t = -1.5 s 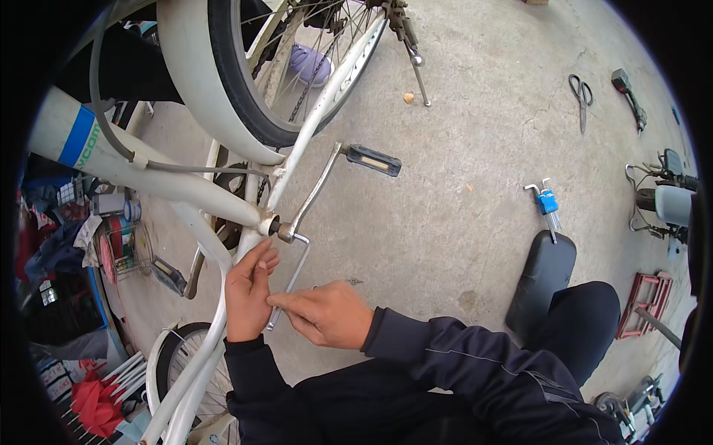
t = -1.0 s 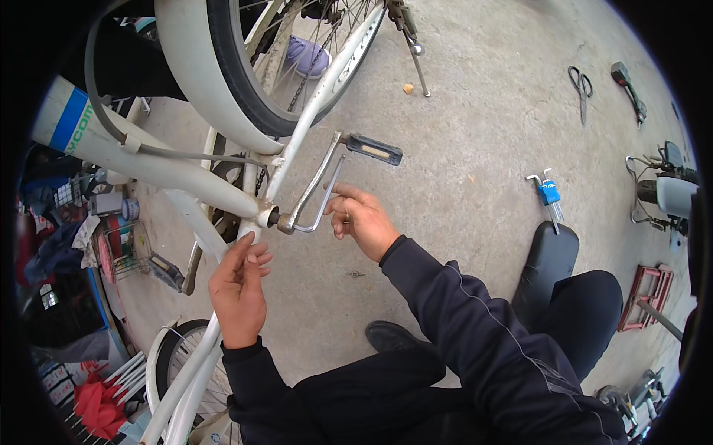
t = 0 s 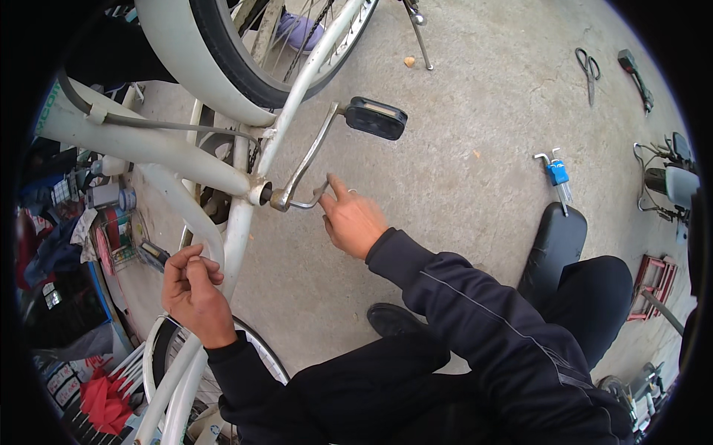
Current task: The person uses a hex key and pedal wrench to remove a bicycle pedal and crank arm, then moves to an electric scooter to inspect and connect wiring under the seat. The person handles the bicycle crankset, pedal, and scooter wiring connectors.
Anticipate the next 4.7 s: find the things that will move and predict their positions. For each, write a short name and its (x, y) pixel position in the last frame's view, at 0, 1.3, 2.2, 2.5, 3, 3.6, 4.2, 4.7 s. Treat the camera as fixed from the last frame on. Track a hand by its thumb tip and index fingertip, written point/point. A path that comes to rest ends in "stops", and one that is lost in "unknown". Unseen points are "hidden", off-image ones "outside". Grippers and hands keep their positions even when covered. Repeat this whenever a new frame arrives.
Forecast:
silver L-shaped hex key: (321, 194) (297, 245) (319, 185) (294, 247) (290, 238) (332, 170) (331, 161) (321, 166)
metal crank arm with black pedal: (315, 147) (315, 147) (315, 147) (315, 147) (315, 147) (318, 210) (323, 213) (329, 214)
left hand: (192, 257)/(198, 246) (206, 250)/(200, 238) (208, 252)/(204, 238) (209, 253)/(207, 241) (217, 253)/(213, 241) (157, 248)/(157, 235) (333, 222)/(299, 220) (321, 199)/(314, 205)
right hand: (333, 215)/(322, 193) (315, 275)/(285, 257) (343, 223)/(311, 180) (321, 278)/(283, 246) (286, 258)/(295, 237) (331, 139)/(337, 159) (326, 139)/(332, 157) (313, 152)/(327, 164)

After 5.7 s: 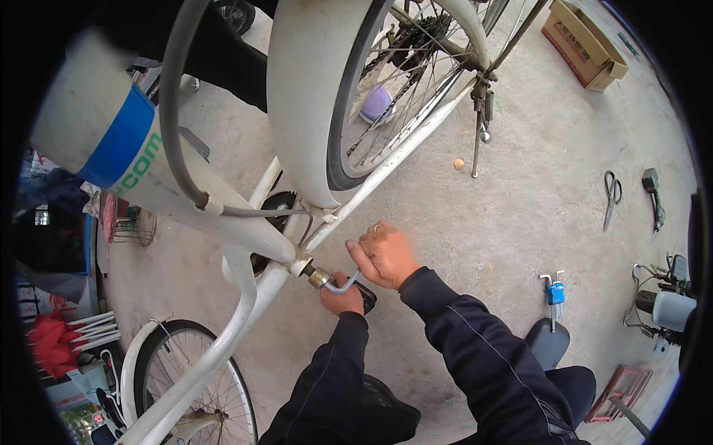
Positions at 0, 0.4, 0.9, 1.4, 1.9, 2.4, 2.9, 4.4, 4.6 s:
silver L-shaped hex key: (353, 278) (340, 291) (334, 287) (334, 285) (338, 286) (350, 282) (354, 283) (331, 300) (336, 295)
metal crank arm with black pedal: (335, 288) (325, 289) (323, 278) (323, 277) (324, 276) (349, 287) (348, 285) (347, 278) (330, 272)
left hand: (334, 270)/(338, 278) (337, 268)/(338, 274) (330, 272)/(341, 271) (326, 269)/(339, 270) (330, 272)/(341, 273) (361, 293)/(359, 287) (361, 285)/(363, 278) (342, 268)/(339, 271) (336, 272)/(335, 274)
right hand: (346, 247)/(364, 260) (339, 256)/(338, 276) (332, 270)/(337, 285) (333, 274)/(337, 281) (331, 294)/(339, 275) (353, 286)/(350, 272) (345, 287)/(348, 283) (272, 355)/(298, 353) (300, 307)/(331, 326)

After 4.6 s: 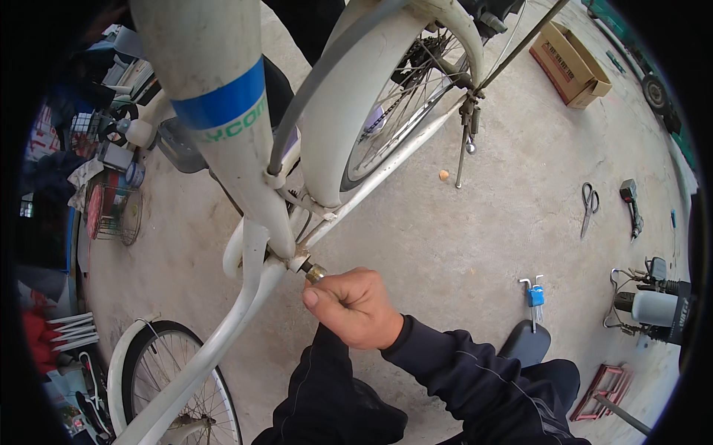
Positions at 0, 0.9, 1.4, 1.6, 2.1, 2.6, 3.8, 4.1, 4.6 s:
silver L-shaped hex key: (333, 291) (348, 279) (350, 277) (342, 281) (336, 281) (326, 284) (322, 286) (345, 293) (344, 298)
metal crank arm with black pedal: (316, 276) (326, 282) (324, 288) (317, 290) (312, 285) (301, 289) (303, 284) (311, 286) (311, 278)
left hand: (323, 277)/(322, 278) (320, 277)/(322, 281) (320, 284)/(320, 282) (316, 277)/(318, 284) (318, 280)/(315, 279) (309, 294)/(312, 283) (299, 283)/(316, 288) stops
right hand: (303, 298)/(331, 319) (368, 267)/(377, 264) (350, 263)/(359, 262) (333, 273)/(347, 271) (330, 296)/(339, 275) (312, 295)/(332, 280) (328, 294)/(324, 285) (356, 293)/(353, 285) (353, 307)/(357, 296)

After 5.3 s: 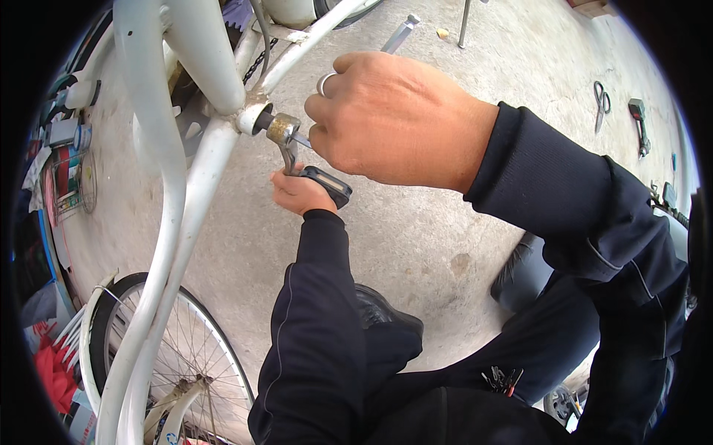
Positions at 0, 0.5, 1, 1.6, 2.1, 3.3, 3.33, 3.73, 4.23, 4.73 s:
silver L-shaped hex key: (351, 100) (353, 92) (349, 96) (332, 129) (325, 134) (393, 50) stops
metal crank arm with black pedal: (293, 162) (294, 162) (291, 164) (278, 185) (264, 184) (280, 185) stops
left hand: (270, 175)/(300, 163) (272, 175)/(299, 165) (271, 177)/(298, 165) (261, 185)/(284, 180) (255, 189)/(274, 182) (274, 181)/(282, 186) (273, 180)/(281, 185) (276, 178)/(286, 184) (275, 182)/(283, 186) (276, 172)/(286, 184)
right hand: (343, 134)/(350, 124) (353, 135)/(342, 124) (338, 137)/(326, 128) (305, 99)/(352, 95) (303, 110)/(333, 108) unknown

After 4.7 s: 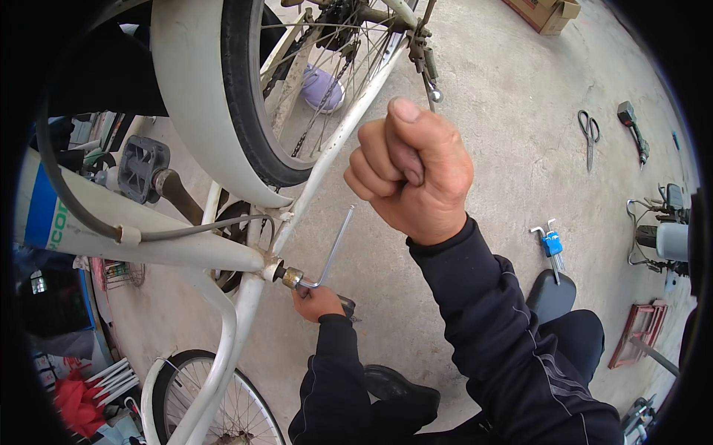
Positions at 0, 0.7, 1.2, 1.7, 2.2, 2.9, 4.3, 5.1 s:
silver L-shaped hex key: (333, 250) (324, 269) (315, 282) (310, 295) (309, 291) (310, 282) (326, 294) (323, 278)
metal crank arm with black pedal: (304, 289) (298, 294) (287, 305) (279, 310) (287, 297) (302, 285) stops
left hand: (301, 280)/(310, 289) (295, 277)/(304, 281) (293, 284)/(297, 287) (290, 288)/(301, 288) (293, 277)/(305, 277) (301, 269)/(312, 269) (297, 272)/(307, 274) (300, 277)/(309, 280)
right hand: (403, 121)/(419, 186) (321, 275)/(340, 248) (305, 249)/(318, 255) (303, 262)/(310, 268) (303, 278)/(312, 282) (311, 277)/(317, 280) (349, 292)/(343, 282) (338, 248)/(335, 241)

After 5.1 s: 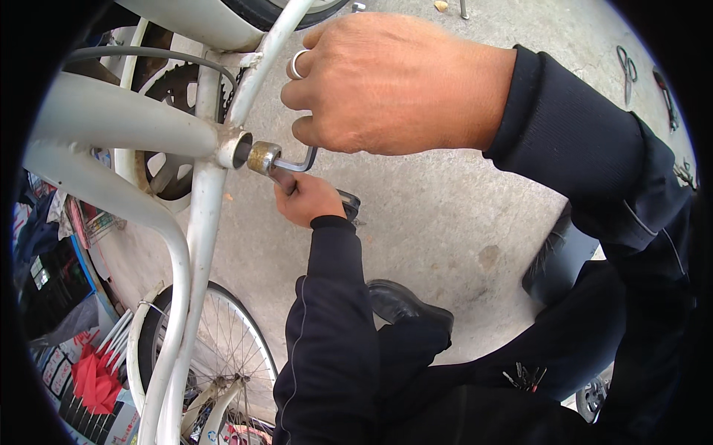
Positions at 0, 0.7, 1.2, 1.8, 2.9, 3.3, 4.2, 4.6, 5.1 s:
silver L-shaped hex key: (312, 154) (298, 168) (298, 167) (321, 155) (344, 131) (352, 125) (357, 127) (364, 128) (381, 118)
metal crank arm with black pedal: (286, 181) (288, 180) (289, 181) (309, 179) (313, 176) (299, 194) (300, 201) (304, 197) (303, 207)
left hand: (286, 172)/(298, 176) (288, 169)/(302, 175) (287, 171)/(302, 181) (297, 171)/(311, 182) (297, 186)/(303, 196) (295, 226)/(287, 240) (293, 238)/(285, 238) (299, 237)/(289, 237) (307, 247)/(291, 256)
right hand: (335, 115)/(330, 105) (329, 134)/(347, 134) (328, 130)/(336, 125) (344, 156)/(361, 115) (350, 137)/(377, 91) (335, 110)/(366, 97) (354, 99)/(373, 97) (365, 99)/(379, 100) (378, 118)/(393, 101)

